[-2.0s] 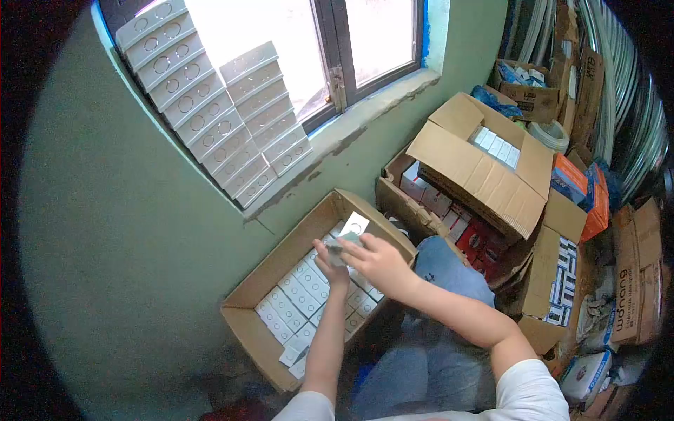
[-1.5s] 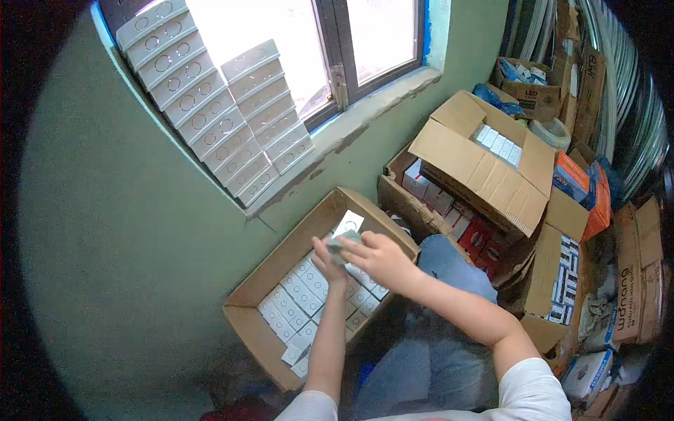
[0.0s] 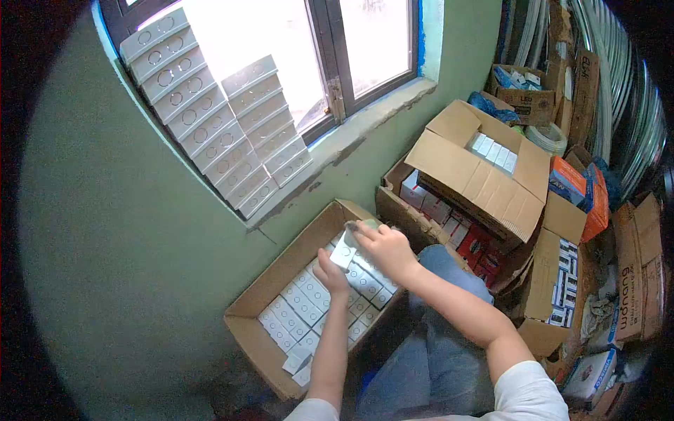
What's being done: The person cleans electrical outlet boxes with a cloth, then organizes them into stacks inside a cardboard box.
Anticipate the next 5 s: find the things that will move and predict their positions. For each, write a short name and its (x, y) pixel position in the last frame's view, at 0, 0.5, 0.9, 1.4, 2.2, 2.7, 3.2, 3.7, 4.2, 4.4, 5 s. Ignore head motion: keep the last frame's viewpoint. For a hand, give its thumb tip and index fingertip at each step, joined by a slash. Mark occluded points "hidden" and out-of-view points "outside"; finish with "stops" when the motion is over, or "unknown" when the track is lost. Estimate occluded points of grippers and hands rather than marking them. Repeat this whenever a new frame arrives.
white plastic outlet box: (347, 247) (345, 248) (345, 247) (365, 236) (338, 254) (340, 257) (339, 257) (349, 248) (360, 244) (355, 246) (354, 237)
pale green cloth: (360, 229) (359, 228) (360, 227) (377, 209) (343, 242) (346, 248) (348, 249) (356, 226) (368, 219) (360, 233) (347, 245)
left hand: (319, 250)/(330, 250) (314, 250)/(328, 247) (312, 248)/(332, 249) (357, 243)/(362, 238) (313, 254)/(325, 247) (312, 252)/(335, 250) (317, 249)/(336, 249) (324, 239)/(346, 232) (350, 245)/(354, 235) (355, 245)/(354, 234) (313, 247)/(338, 236)
right hand: (369, 248)/(358, 234) (370, 247)/(358, 237) (368, 251)/(357, 234) (387, 226)/(379, 208) (355, 269)/(342, 251) (354, 275)/(344, 258) (355, 274)/(345, 255) (363, 266)/(353, 225) (377, 246)/(364, 225) (371, 258)/(356, 238) (361, 266)/(345, 247)

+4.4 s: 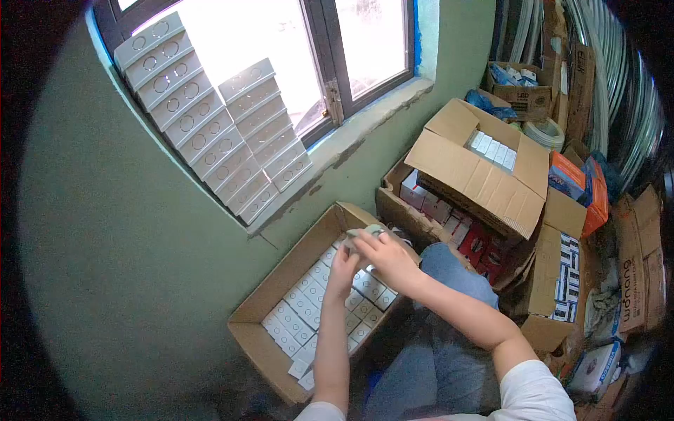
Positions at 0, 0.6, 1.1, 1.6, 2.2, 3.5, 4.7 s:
white plastic outlet box: (358, 248) (356, 239) (353, 252) (354, 254) (350, 241) (343, 245) (342, 253)
pale green cloth: (362, 236) (350, 248) (358, 232) (362, 227) (342, 253) (344, 259) (361, 224)
left hand: (357, 248)/(357, 237) (316, 251)/(341, 239) (317, 254)/(347, 248) (320, 252)/(344, 247) (319, 249)/(341, 237) (321, 258)/(337, 246) (313, 253)/(333, 240)
right hand: (374, 260)/(359, 241) (364, 269)/(349, 250) (368, 255)/(359, 225) (368, 252)/(358, 230) (360, 265)/(343, 249) (360, 276)/(345, 267) (372, 248)/(361, 221)

